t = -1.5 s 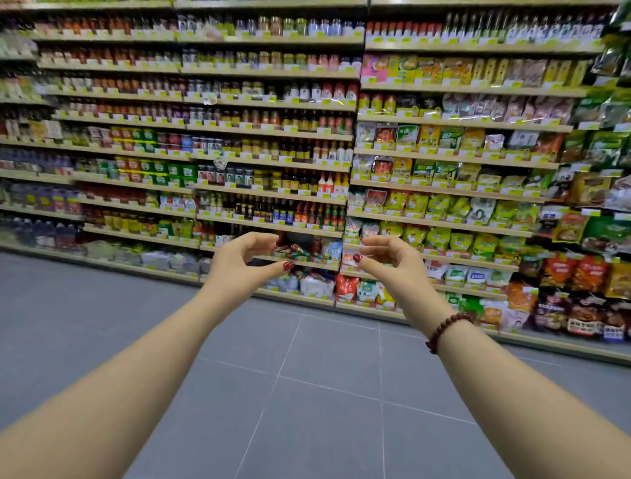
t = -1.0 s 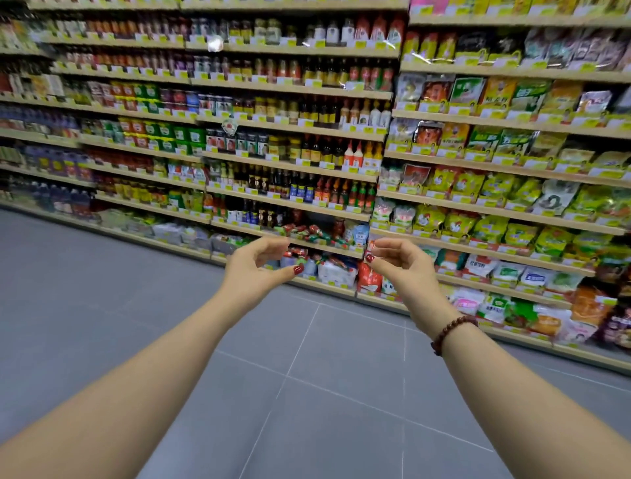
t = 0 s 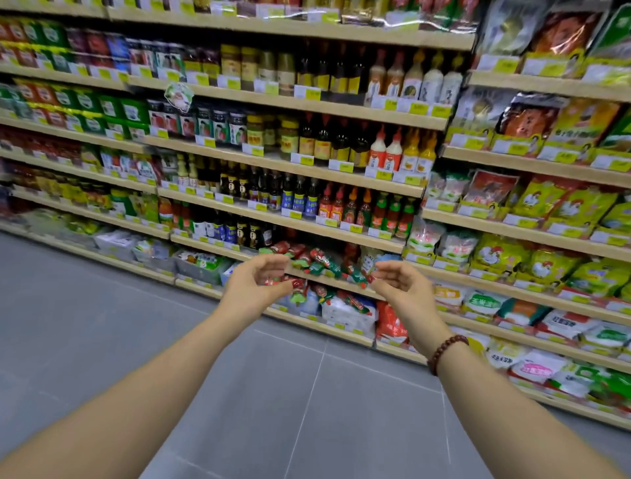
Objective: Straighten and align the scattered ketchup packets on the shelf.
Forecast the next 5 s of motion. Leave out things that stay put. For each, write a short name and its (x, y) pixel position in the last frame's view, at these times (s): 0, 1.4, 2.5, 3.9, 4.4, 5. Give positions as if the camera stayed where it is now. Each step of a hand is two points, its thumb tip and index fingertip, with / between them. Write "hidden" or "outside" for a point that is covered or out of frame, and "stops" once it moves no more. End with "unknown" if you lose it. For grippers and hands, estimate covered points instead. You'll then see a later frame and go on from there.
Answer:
red ketchup pouch with light green top: hidden hidden (331, 244) (345, 246) stops
left hand: (295, 283)/(292, 260) (321, 218)/(323, 210) (319, 257)/(322, 248) (331, 245)/(333, 236) stops
right hand: (371, 281)/(374, 267) (335, 228)/(338, 224) (328, 263)/(332, 257) (346, 239)/(355, 231) (351, 235)/(358, 231) (347, 233)/(350, 231)

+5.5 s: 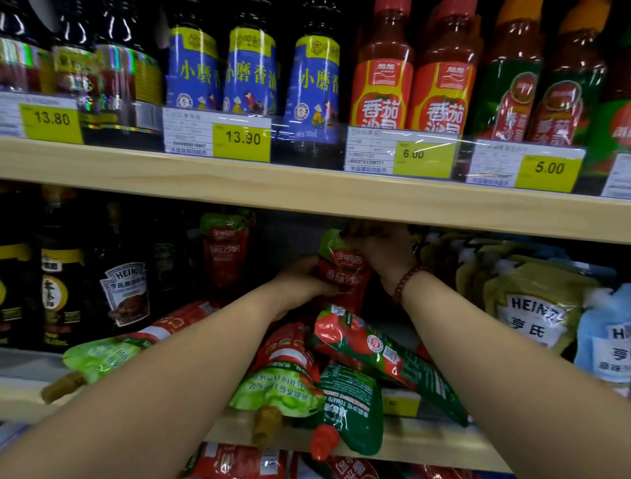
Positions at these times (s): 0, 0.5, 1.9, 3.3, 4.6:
red ketchup pouch with light green top: (343, 269) (303, 263) (272, 258) (279, 247) (279, 247)
dark green ketchup pouch with red cap: (380, 351) (380, 351) (380, 351) (380, 351) (376, 308)
left hand: (343, 291)/(344, 267) (310, 277)/(307, 254) (237, 317)/(241, 308) (281, 312)/(287, 295) (361, 313)/(373, 290)
right hand: (341, 238)/(348, 227) (296, 266)/(300, 241) (270, 271)/(273, 245) (311, 296)/(316, 279) (438, 318)/(475, 273)

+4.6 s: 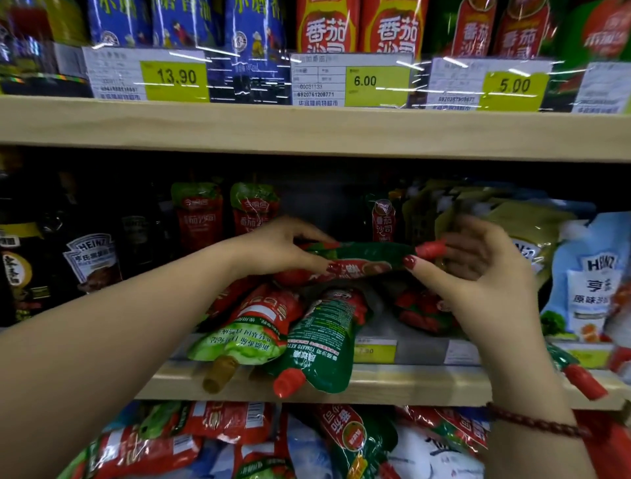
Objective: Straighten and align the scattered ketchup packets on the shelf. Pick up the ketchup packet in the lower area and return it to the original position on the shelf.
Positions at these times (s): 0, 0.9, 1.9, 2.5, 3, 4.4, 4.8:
dark green ketchup pouch with red cap: (353, 263) (349, 245) (350, 238) (339, 238) (339, 235) (345, 224) (345, 224)
dark green ketchup pouch with red cap: (323, 338) (323, 338) (323, 338) (323, 338) (323, 338) (354, 302) (361, 278)
left hand: (334, 266)/(344, 242) (340, 248)/(338, 238) (349, 247)/(346, 236) (338, 249)/(334, 238) (331, 247)/(320, 235) (330, 272)/(353, 232) (348, 292)/(355, 266)
right hand: (405, 260)/(446, 213) (357, 266)/(374, 255) (356, 326)/(369, 338) (356, 323)/(371, 336) (360, 321)/(373, 336) (367, 303)/(362, 286) (371, 280)/(373, 294)

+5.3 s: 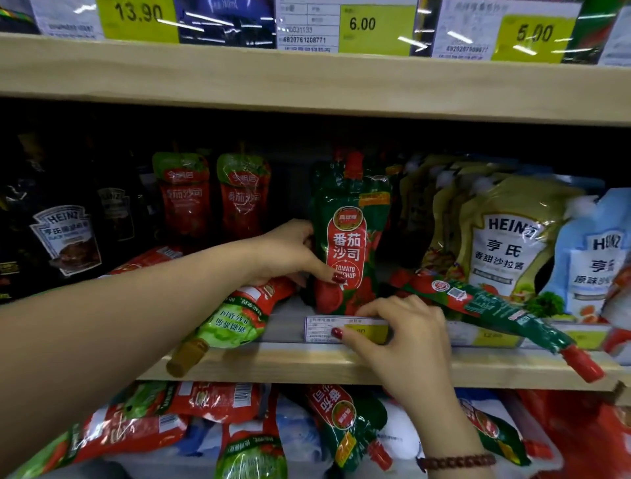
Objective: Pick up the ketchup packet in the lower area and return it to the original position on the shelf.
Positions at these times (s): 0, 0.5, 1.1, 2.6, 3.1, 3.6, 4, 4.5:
dark green ketchup pouch with red cap: (348, 242) (377, 224) (395, 225) (401, 230) stops
dark green ketchup pouch with red cap: (478, 306) (478, 306) (478, 306) (500, 312) (494, 304) (461, 249) (412, 248) (344, 242)
left hand: (336, 279)/(342, 245) (373, 249)/(371, 219) (388, 256)/(385, 232) (476, 325)/(486, 274) (476, 318)/(491, 278) (444, 261)/(447, 240) (408, 263)/(409, 233) (345, 238)/(342, 209)
right hand: (337, 327)/(355, 322) (336, 325)/(354, 323) (334, 324)/(354, 323) (524, 365)/(537, 301) (525, 319)/(519, 296) (468, 294)/(498, 246) (389, 291)/(416, 271) (339, 312)/(370, 275)

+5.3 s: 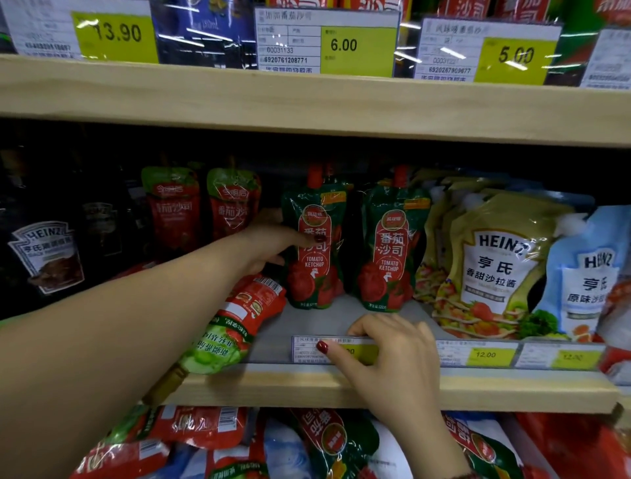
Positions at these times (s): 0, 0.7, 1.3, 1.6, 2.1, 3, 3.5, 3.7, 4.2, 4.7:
dark green ketchup pouch with red cap: (314, 245) (297, 240) stops
red ketchup pouch with light green top: (237, 321) (237, 321) (220, 312) (215, 270) (234, 259) (170, 204) (149, 201) (151, 211) (154, 217) (143, 213)
left hand: (320, 243)/(311, 220) (260, 225)/(264, 213) (157, 249)/(170, 243) (179, 290)/(195, 239) (235, 287)/(237, 247) (181, 216)/(181, 187) (169, 214)/(162, 181) (170, 224)/(167, 195) (186, 232)/(147, 178) (182, 236)/(147, 165)
right hand: (324, 341)/(350, 348) (282, 361)/(292, 305) (241, 338)/(197, 299) (215, 257)/(210, 251) (231, 312)/(264, 286) (247, 354)/(268, 353) (244, 353)/(267, 351) (239, 352)/(264, 352) (235, 347)/(262, 347) (236, 344)/(263, 346)

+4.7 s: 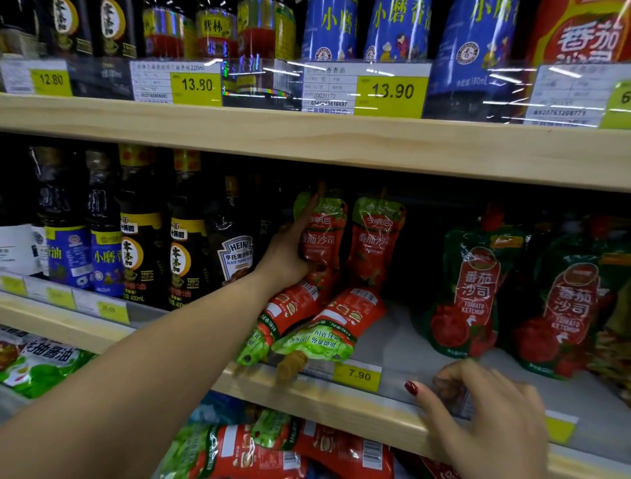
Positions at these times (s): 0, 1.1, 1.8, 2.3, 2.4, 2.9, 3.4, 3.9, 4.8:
red ketchup pouch with light green top: (333, 324) (333, 324) (342, 298) (365, 282) (366, 281) (374, 267) (373, 260) (370, 259) (368, 263)
red ketchup pouch with light green top: (281, 316) (281, 316) (281, 316) (281, 316) (281, 316) (281, 316) (281, 316) (281, 316) (267, 311)
left hand: (330, 259)/(314, 192) (326, 269)/(320, 233) (306, 240)/(314, 240) (349, 265)/(347, 254) (351, 277)/(347, 262) (391, 346)/(366, 347) (399, 359)/(351, 368) (384, 351)/(367, 356) (229, 273)/(245, 281)
right hand: (410, 384)/(437, 392) (395, 388)/(416, 353) (353, 297)/(340, 283) (355, 309)/(367, 272) (352, 322)/(360, 288) (364, 297)/(371, 270) (360, 289)/(371, 259) (360, 302)/(375, 265) (282, 322)/(260, 287)

